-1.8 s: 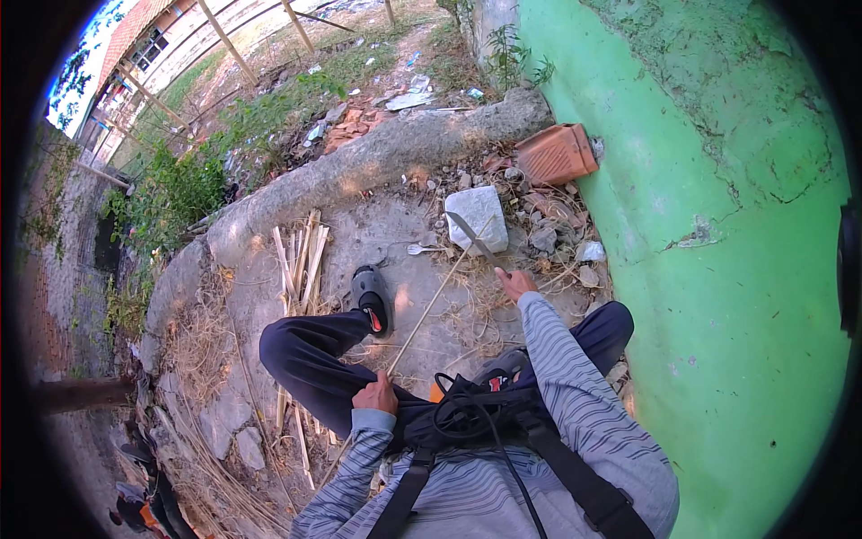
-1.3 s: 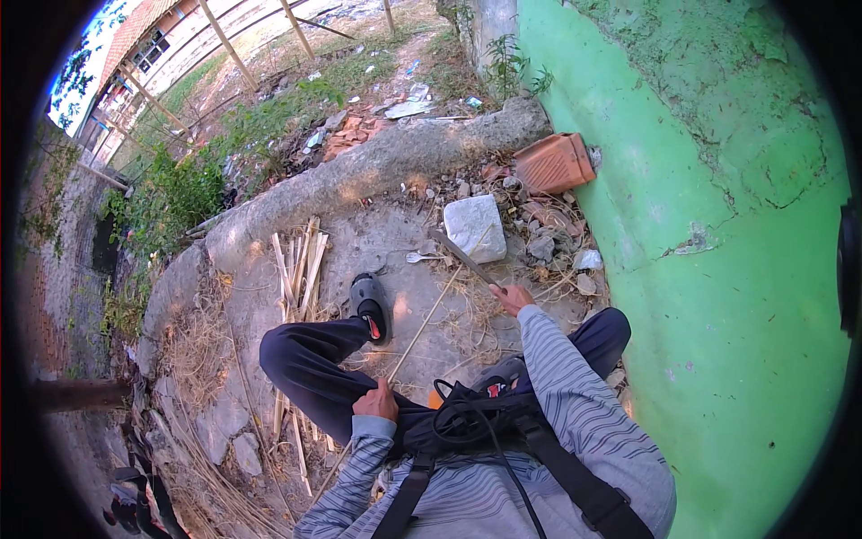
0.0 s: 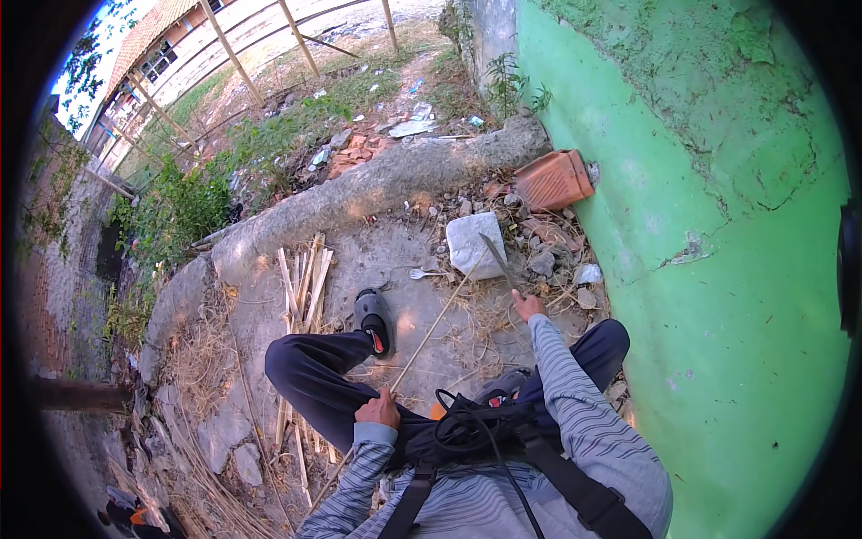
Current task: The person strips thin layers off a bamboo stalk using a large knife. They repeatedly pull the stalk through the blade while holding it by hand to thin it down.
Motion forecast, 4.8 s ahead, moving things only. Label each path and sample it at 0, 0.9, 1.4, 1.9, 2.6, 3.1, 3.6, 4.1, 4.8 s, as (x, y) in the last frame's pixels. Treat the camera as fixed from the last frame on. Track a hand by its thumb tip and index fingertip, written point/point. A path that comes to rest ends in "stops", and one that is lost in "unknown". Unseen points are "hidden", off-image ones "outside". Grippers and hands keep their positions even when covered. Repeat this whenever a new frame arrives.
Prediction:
long thin bamboo strip: (414, 357) (354, 234) (102, 269) (192, 202) (319, 223) (376, 182) (476, 202) (471, 252) (453, 270)
large knife with dark handle: (502, 265) (533, 318) (518, 308) (518, 311) (540, 244) (467, 203) (521, 218) (530, 236) (463, 251)
left hand: (393, 396)/(385, 398) (318, 374)/(323, 385) (115, 290)/(120, 264) (244, 184)/(254, 175) (466, 262)/(471, 258) (484, 292)/(488, 274) (460, 233)/(462, 145) (420, 67)/(480, 60) (345, 97)/(390, 129)
right hand: (515, 285)/(528, 301) (525, 308)/(524, 319) (506, 323)/(510, 328) (509, 331)/(512, 336) (513, 299)/(512, 284) (458, 279)/(454, 274) (500, 273)/(490, 276) (519, 299)/(505, 289) (501, 311)/(483, 347)

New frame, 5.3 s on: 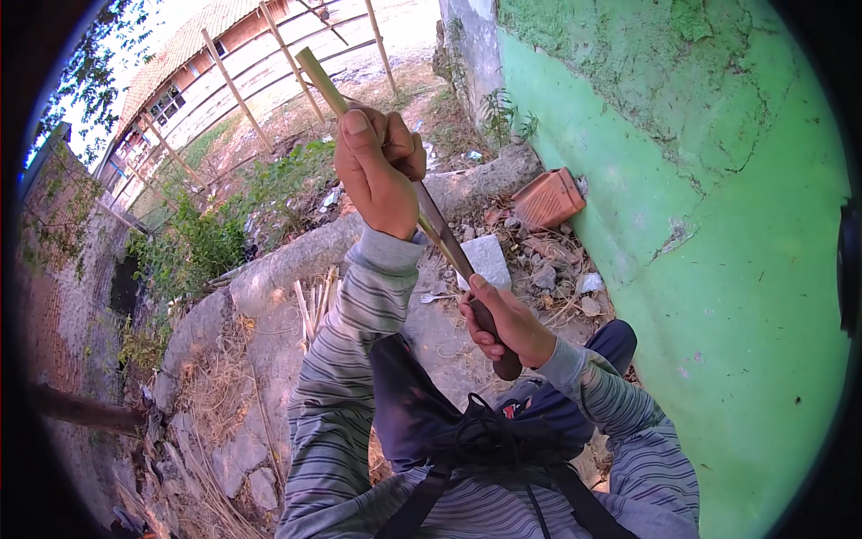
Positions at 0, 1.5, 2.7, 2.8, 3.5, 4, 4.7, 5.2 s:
long thin bamboo strip: (426, 224) (411, 244) (371, 226) (375, 230) (382, 177) (368, 164) (354, 184) (368, 197)
large knife with dark handle: (443, 236) (456, 277) (485, 240) (468, 232) (420, 190) (406, 194) (381, 204) (405, 225)
left hand: (347, 110)/(378, 142) (295, 151)/(334, 172) (222, 111)/(248, 76) (227, 106)/(250, 73) (321, 77)/(319, 43) (331, 73)/(292, 71) (300, 86)/(263, 92) (299, 74)/(261, 84)
right hand: (479, 279)/(474, 318) (473, 299)/(477, 331) (504, 271)/(481, 283) (490, 269)/(466, 273) (439, 216)/(407, 207) (430, 225)/(402, 226) (407, 233)/(407, 253) (432, 250)/(425, 269)

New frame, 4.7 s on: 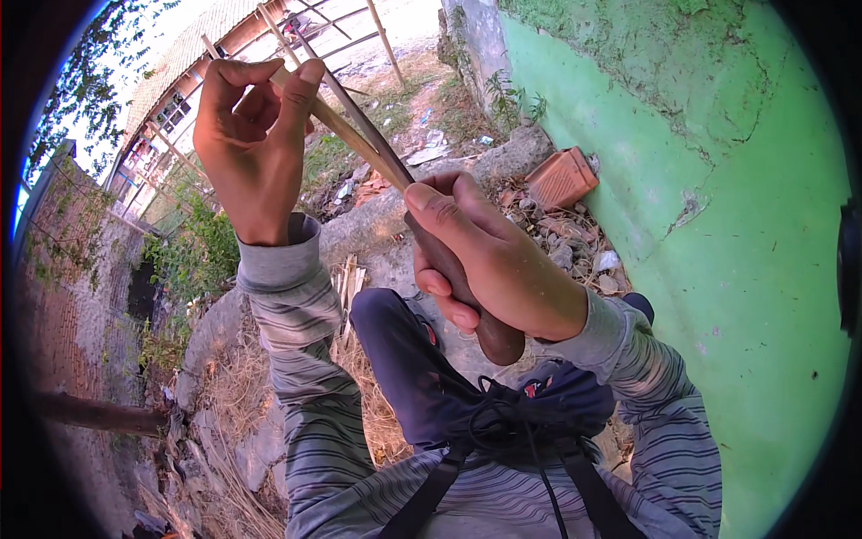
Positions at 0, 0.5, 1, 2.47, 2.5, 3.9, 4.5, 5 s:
long thin bamboo strip: (370, 155) (384, 168) (391, 185) (381, 210) (381, 210) (378, 212) (383, 214) (391, 212)
large knife with dark handle: (397, 172) (421, 192) (433, 211) (426, 231) (422, 229) (427, 242) (466, 265) (473, 268)
left hand: (314, 68)/(279, 75) (313, 57)/(276, 69) (294, 68)/(260, 84) (267, 98)/(243, 115) (265, 98)/(242, 115) (251, 107)/(228, 124) (255, 100)/(229, 118) (263, 90)/(238, 106)
right hand: (423, 195)/(424, 220) (448, 213)/(442, 236) (452, 230)/(450, 246) (450, 257)/(452, 273) (445, 251)/(446, 268) (451, 269)/(453, 277) (472, 287)/(475, 291) (491, 296)/(494, 297)

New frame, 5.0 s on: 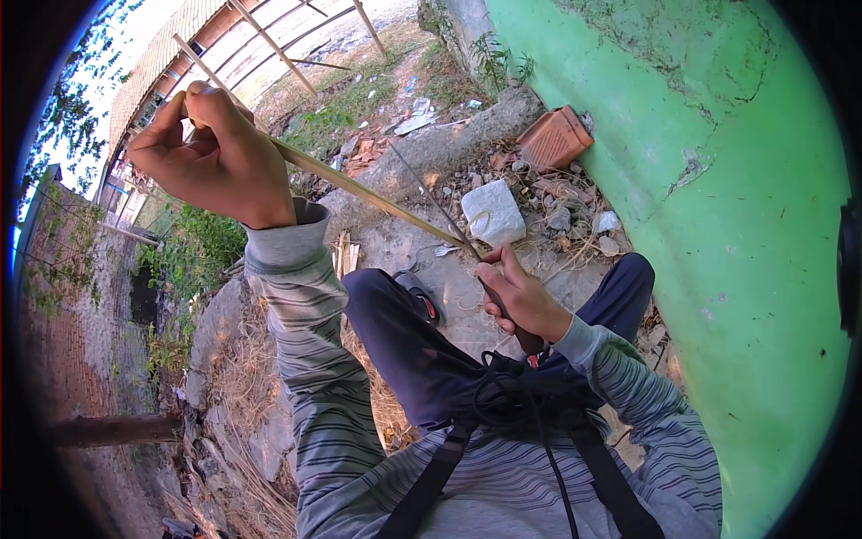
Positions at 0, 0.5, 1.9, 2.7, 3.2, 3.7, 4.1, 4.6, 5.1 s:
long thin bamboo strip: (356, 189) (406, 220) (424, 235) (410, 236) (405, 240) (440, 227) (407, 260) (399, 273) (391, 265)
large knife with dark handle: (461, 237) (457, 237) (427, 255) (460, 253) (480, 260) (487, 260) (486, 256) (487, 262) (487, 263)
left hand: (199, 82)/(178, 105) (270, 163)/(339, 182) (262, 247)/(336, 249) (259, 247)/(327, 252) (256, 250)/(323, 257) (314, 299)/(366, 228) (422, 266)/(450, 253) (408, 271)/(443, 281) (403, 269)/(435, 278)
right hand: (482, 267)/(485, 266) (478, 289)/(492, 272) (490, 312)/(500, 310) (499, 308)/(510, 308) (517, 306)/(525, 306) (527, 306)/(535, 307) (527, 303)/(534, 303) (529, 315)/(537, 315) (523, 311)/(531, 310)

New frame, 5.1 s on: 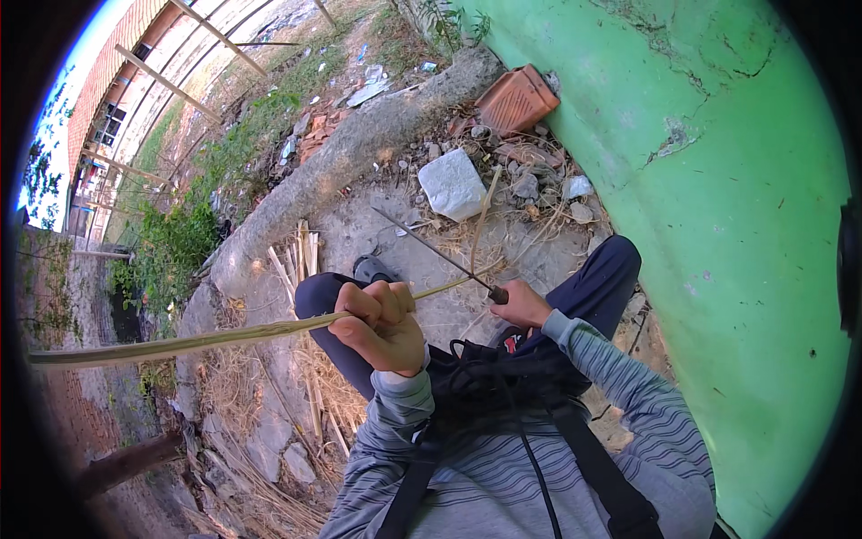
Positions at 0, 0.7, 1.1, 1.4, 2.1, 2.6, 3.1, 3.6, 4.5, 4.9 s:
long thin bamboo strip: (321, 321) (343, 326) (357, 339) (358, 328) (337, 330) (337, 337) (285, 287) (286, 303) (272, 346) (277, 316)
large knife with dark handle: (447, 257) (447, 249) (452, 254) (449, 256) (467, 254) (473, 259) (433, 263) (435, 266) (430, 272) (452, 271)
left hand: (331, 330)/(375, 322) (347, 330)/(391, 322) (356, 347)/(399, 333) (356, 340)/(398, 328) (335, 336)/(379, 327) (323, 345)/(370, 335) (267, 300)/(320, 293) (277, 318)/(241, 222) (261, 359)/(311, 344) (258, 330)/(313, 325)
right hand: (490, 307)/(499, 304) (487, 301)/(498, 300) (493, 309)/(504, 308) (493, 305)/(503, 304) (493, 295)/(502, 296) (501, 305)/(511, 305) (467, 302)/(477, 302) (468, 301)/(476, 301) (463, 306)/(471, 304) (476, 305)/(484, 302)

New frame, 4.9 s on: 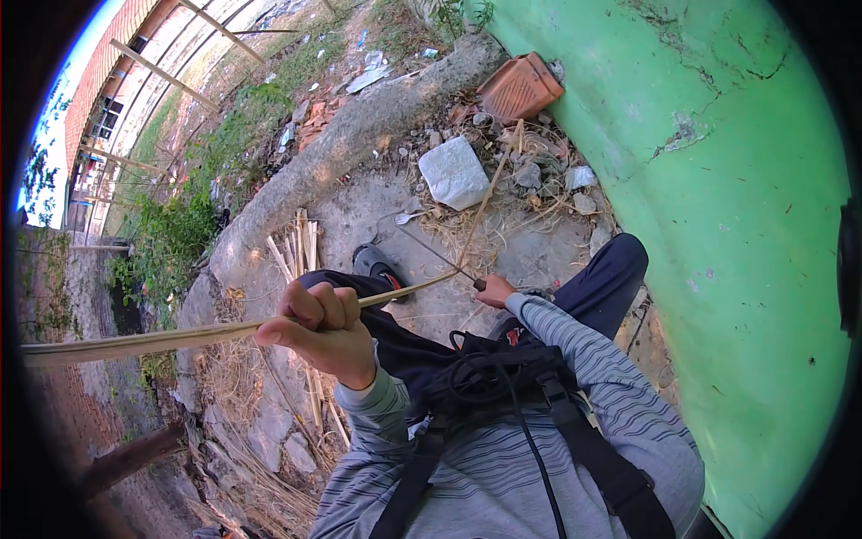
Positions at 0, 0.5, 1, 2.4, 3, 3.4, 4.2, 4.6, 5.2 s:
long thin bamboo strip: (269, 325) (269, 351) (253, 346) (248, 329) (252, 329) (255, 309) (259, 321) (270, 331) (355, 382)
large knife with dark handle: (448, 263) (429, 268) (450, 266) (447, 278) (478, 268) (487, 272) (491, 270) (470, 264) (418, 301)
left hand: (251, 341)/(307, 330) (257, 367)/(309, 349) (225, 360)/(280, 346) (200, 342)/(250, 335) (184, 350)/(229, 344) (199, 319)/(244, 317) (202, 336)/(246, 334) (206, 361)/(255, 351) (310, 468)/(348, 425)
right hand: (474, 296)/(481, 293) (466, 306)/(476, 304) (476, 301)/(485, 297) (481, 309)/(492, 307) (488, 268)/(493, 294) (489, 273)/(496, 293) (495, 269)/(501, 295) (488, 295)/(503, 293) (477, 329)/(485, 318)

